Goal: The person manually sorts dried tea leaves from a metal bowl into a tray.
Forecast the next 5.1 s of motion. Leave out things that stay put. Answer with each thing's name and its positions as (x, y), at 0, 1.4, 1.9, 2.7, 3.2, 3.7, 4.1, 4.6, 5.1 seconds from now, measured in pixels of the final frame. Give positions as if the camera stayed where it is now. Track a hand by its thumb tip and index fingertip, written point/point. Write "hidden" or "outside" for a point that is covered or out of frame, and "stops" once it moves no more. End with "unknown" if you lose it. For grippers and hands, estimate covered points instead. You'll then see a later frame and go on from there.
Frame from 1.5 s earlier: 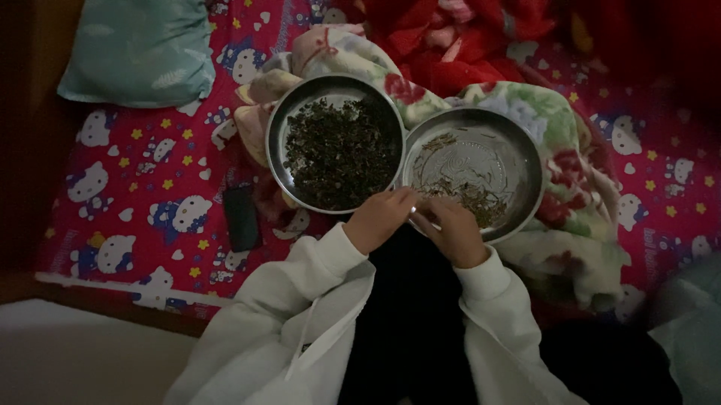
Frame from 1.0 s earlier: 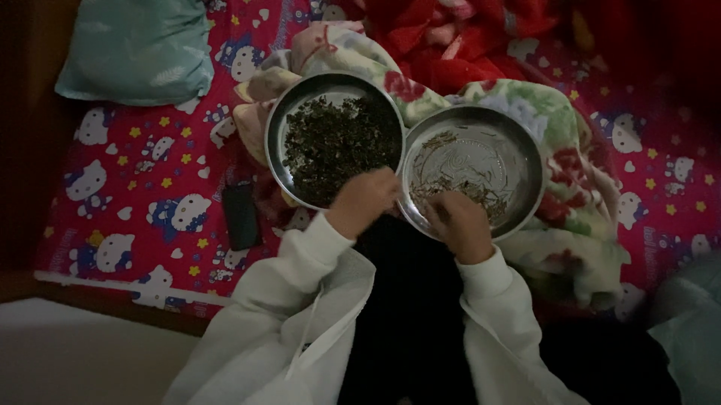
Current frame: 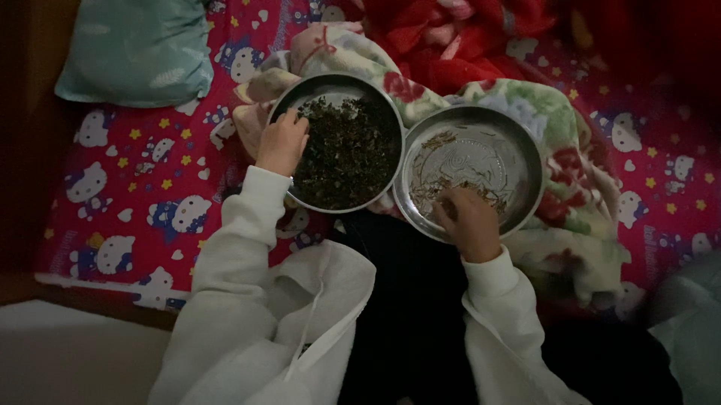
left hand: (305, 139)/(301, 130) (419, 209)/(423, 200) (421, 212)/(419, 204) (341, 156)/(335, 139) (337, 154)/(332, 149) (340, 154)/(333, 150) (340, 151)/(334, 144) (337, 133)/(330, 131) (363, 103)/(352, 96)
right hand: (435, 205)/(442, 198) (422, 211)/(423, 206) (422, 213)/(424, 209) (444, 201)/(454, 200) (441, 201)/(451, 200) (437, 204)/(448, 201) stops

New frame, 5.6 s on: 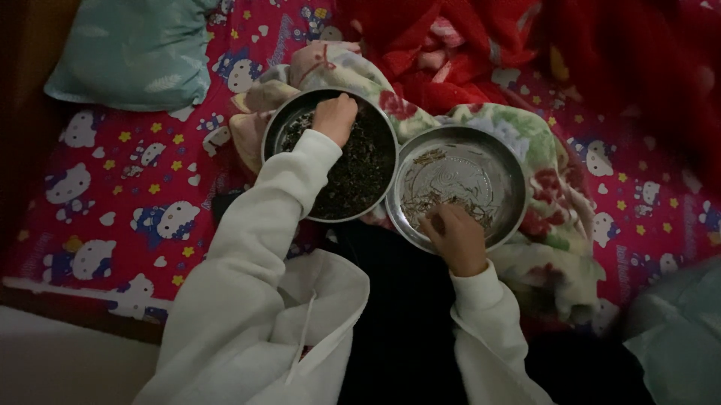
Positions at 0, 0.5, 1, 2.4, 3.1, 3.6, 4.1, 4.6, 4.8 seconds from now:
left hand: (345, 113)/(347, 111) (341, 118)/(348, 105) (338, 118)/(340, 113) (348, 137)/(346, 132) (347, 129)/(342, 123) (351, 130)/(347, 123) (345, 133)/(349, 125) (347, 148)/(345, 143) (349, 152)/(345, 146)

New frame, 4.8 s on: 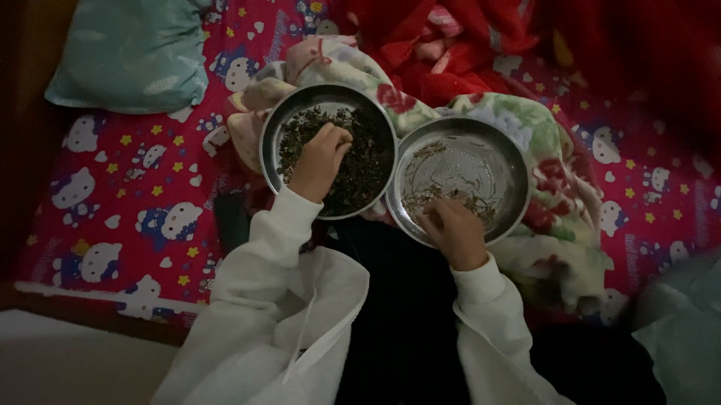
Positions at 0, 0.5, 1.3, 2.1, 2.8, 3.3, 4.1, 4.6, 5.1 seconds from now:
left hand: (350, 146)/(346, 141) (359, 164)/(361, 153) (411, 219)/(415, 208) (373, 116)/(371, 108) (225, 232)/(191, 240) (230, 240)/(208, 237) (223, 202)/(205, 208) (228, 219)/(204, 200) (224, 209)/(207, 198)

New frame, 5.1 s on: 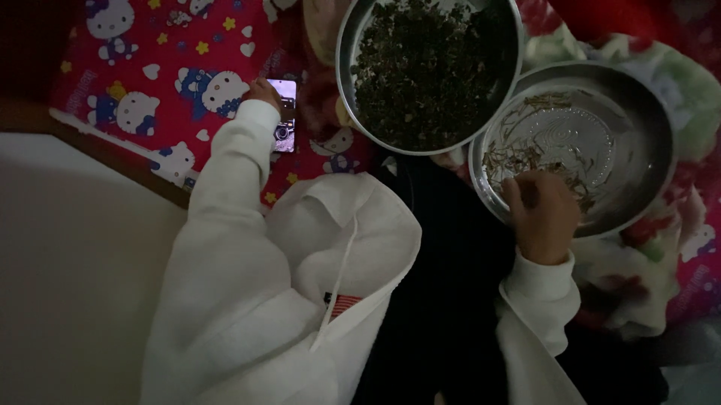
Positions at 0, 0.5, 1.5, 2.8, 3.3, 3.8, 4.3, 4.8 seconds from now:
left hand: (272, 96)/(255, 78) (272, 93)/(257, 80) (269, 111)/(256, 77) (267, 83)/(257, 79) (263, 73)/(263, 85) (276, 65)/(253, 59) unknown

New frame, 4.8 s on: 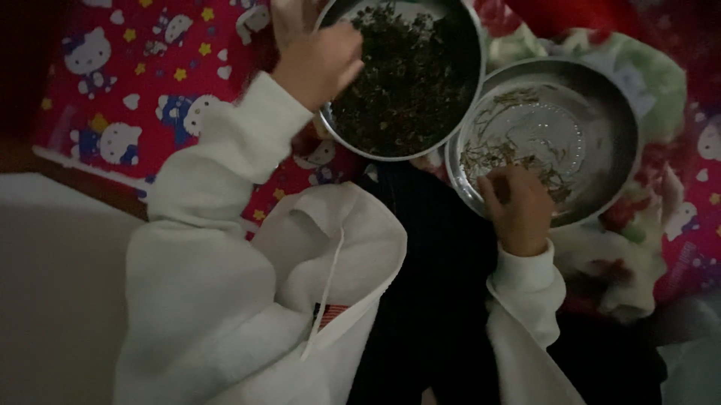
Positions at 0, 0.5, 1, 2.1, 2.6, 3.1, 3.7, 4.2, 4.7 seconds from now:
black smartphone: (261, 131) (261, 131) (261, 131) (261, 131) (261, 131) (264, 119) (269, 107) (274, 129) hidden
left hand: (361, 58)/(347, 52) (267, 86)/(251, 69) (271, 157)/(233, 118) (249, 128)/(232, 96) (253, 126)/(232, 92) (260, 103)/(241, 83) (266, 87)/(253, 73) unknown

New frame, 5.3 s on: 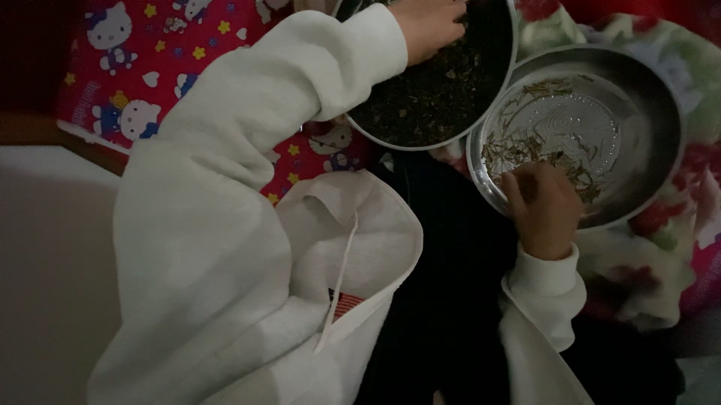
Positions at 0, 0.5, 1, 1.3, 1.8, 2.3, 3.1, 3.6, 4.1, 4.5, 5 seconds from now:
left hand: (433, 42)/(456, 31) (444, 66)/(466, 29) (441, 43)/(448, 36) (456, 65)/(471, 26) (443, 60)/(469, 34) (433, 54)/(459, 29) (458, 81)/(465, 36) (435, 62)/(457, 41) (438, 53)/(441, 40) (423, 35)/(440, 25) (442, 50)/(442, 41)

